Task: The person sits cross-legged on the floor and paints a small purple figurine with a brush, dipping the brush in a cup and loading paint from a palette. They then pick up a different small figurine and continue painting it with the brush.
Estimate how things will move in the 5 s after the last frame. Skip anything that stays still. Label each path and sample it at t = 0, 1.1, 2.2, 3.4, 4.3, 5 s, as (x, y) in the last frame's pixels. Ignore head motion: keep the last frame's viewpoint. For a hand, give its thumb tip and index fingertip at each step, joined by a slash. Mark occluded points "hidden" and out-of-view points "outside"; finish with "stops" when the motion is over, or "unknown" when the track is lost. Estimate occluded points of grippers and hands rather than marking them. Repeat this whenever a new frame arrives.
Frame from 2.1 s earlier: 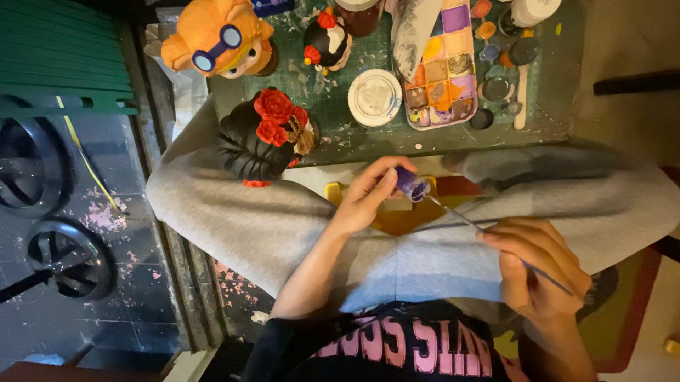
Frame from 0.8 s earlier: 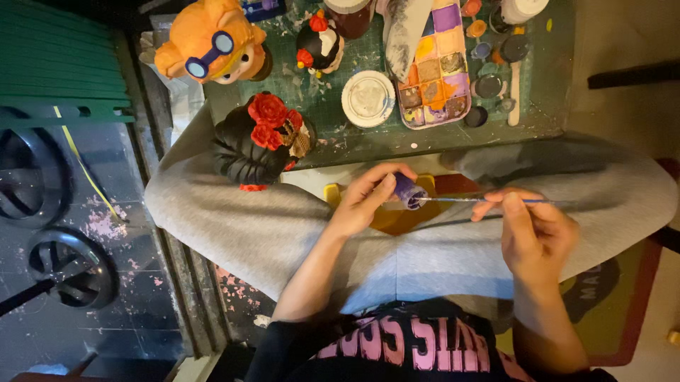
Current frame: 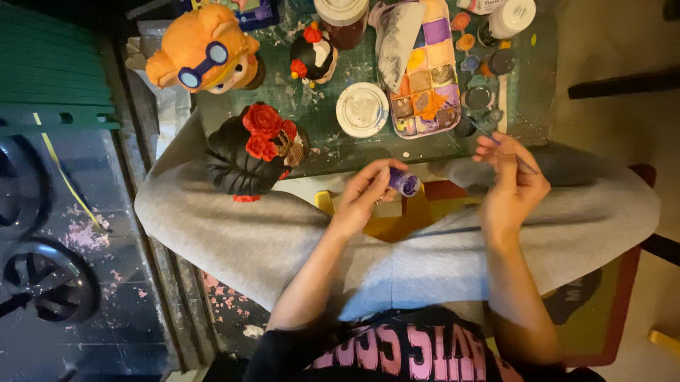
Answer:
small purple paint pot: (403, 183) (413, 173) (402, 172) (401, 178) (404, 170) (402, 170)
thin blue fine-tipped paintbrush: (493, 141) (479, 135) hidden (481, 179) (484, 118) (478, 127)
left hand: (386, 173)/(404, 170) (396, 165)/(412, 159) (384, 161)/(405, 151) stops
right hand: (510, 147)/(500, 136) (485, 140)/(481, 127) (555, 223)/(524, 221) (518, 169)/(494, 180) (501, 118)/(486, 114) (489, 143)/(484, 131)

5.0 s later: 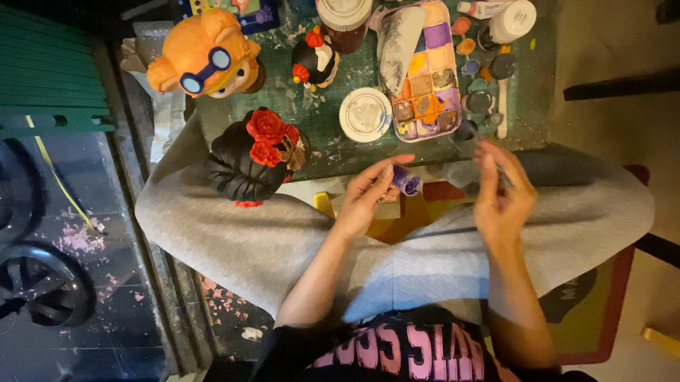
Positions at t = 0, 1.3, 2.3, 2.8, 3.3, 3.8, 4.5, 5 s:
small purple paint pot: (406, 181) (405, 185) (406, 177) (405, 178) (403, 177) (403, 179) (396, 179) (389, 182)
thin blue fine-tipped paintbrush: (480, 143) (477, 184) (483, 132) (469, 139) (457, 141) (446, 133) (430, 135) (429, 114)
left hand: (391, 171)/(409, 159) (389, 173)/(406, 158) (390, 169)/(405, 157) (389, 169)/(405, 157) (386, 169)/(403, 157) (385, 169)/(404, 156) (378, 169)/(397, 156) (371, 171)/(392, 157)
right hand: (491, 159)/(486, 147) (512, 172)/(490, 182) (495, 135)/(486, 127) (471, 154)/(472, 138) (466, 166)/(463, 149) (448, 160)/(436, 132) (427, 156)/(426, 128) (432, 167)/(434, 126)

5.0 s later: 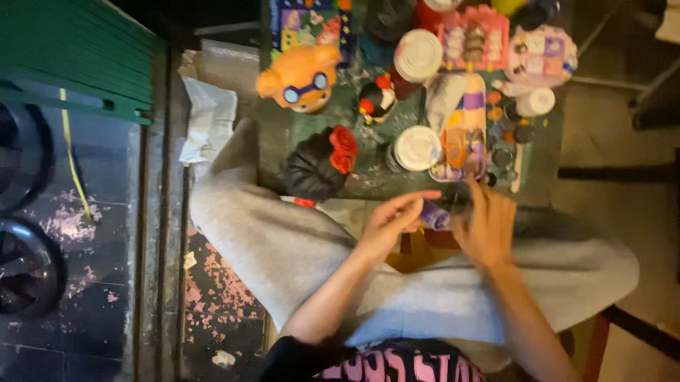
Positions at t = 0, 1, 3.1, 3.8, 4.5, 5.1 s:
small purple paint pot: (433, 216) (430, 200) (430, 203) (421, 209) (401, 192) (392, 179)
left hand: (420, 204)/(438, 196) (412, 187)/(432, 184) (414, 192)/(431, 188) (423, 226)/(410, 206) (411, 198)/(397, 181) (398, 181)/(385, 168)
right hand: (464, 213)/(474, 177) outside outside outside outside outside

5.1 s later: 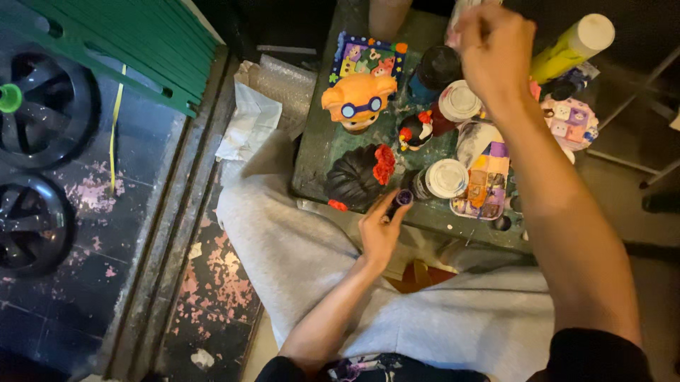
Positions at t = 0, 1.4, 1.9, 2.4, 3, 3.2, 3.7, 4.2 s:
dark blue flat-tipped paintbrush: hidden (578, 281) (564, 281) (550, 281) (522, 258) (521, 262) (514, 283) (514, 298)
small crumpled paint-stained tissue: hidden hidden (505, 291) (536, 284) (518, 270) stops
left hand: (407, 203)/(396, 188) (488, 289)/(484, 275) (509, 301)/(513, 281) (530, 296)/(538, 271) (524, 281)/(512, 239) (527, 277)/(510, 229) (531, 277)/(509, 221) (532, 276)/(509, 218)
right hand: (469, 23)/(456, 31) (553, 315)/(547, 303) (657, 292)/(650, 289) (540, 311)/(528, 306) (511, 296)/(510, 290) (511, 304)/(505, 295) (514, 327)/(498, 318) (512, 337)/(515, 332)

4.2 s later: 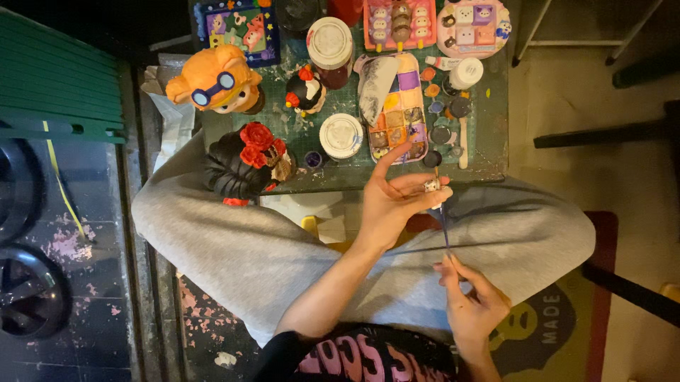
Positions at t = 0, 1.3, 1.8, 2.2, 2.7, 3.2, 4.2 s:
small purple paint pot: (313, 160) (313, 160) (313, 160) (313, 160) (324, 167) (360, 214) (368, 221)
dark blue flat-tipped paintbrush: (443, 223) (457, 258) (464, 246) (428, 212) (432, 214) (422, 246) (416, 244)
small crumpled paint-stained tissue: (433, 191) (408, 205) (331, 218) (317, 196) (315, 191) hidden hidden
left hand: (440, 198)/(412, 143) (411, 205)/(385, 158) (342, 218)/(334, 196) (332, 177)/(294, 157) (331, 175)/(320, 158) (352, 217)/(351, 194) (363, 227)/(361, 202)
right hand: (447, 262)/(451, 256) (475, 292)/(474, 286) (502, 266)/(500, 267) (474, 222)/(471, 219) (471, 224)/(470, 222) (476, 269)/(475, 267) (457, 255)/(458, 252)

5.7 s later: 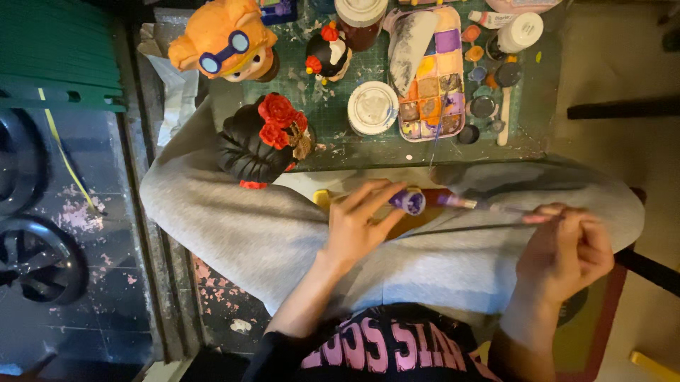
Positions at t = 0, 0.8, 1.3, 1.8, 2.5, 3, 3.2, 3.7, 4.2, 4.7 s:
small purple paint pot: (408, 201) (412, 193) (410, 199) (406, 201) (394, 194) stops
dark blue flat-tipped paintbrush: (501, 209) (485, 137) (455, 152) (448, 153) (446, 155) (457, 157) (458, 158) (472, 153) (465, 155) (478, 151)
right hand: (573, 216)/(561, 217) (500, 158)/(503, 148) (466, 180)/(459, 166) (447, 179)/(446, 168) (441, 185)/(442, 169) (462, 182)/(462, 170) (465, 183)/(464, 172) (484, 179)/(481, 168) (473, 183)/(470, 166) (493, 172)/(492, 160)

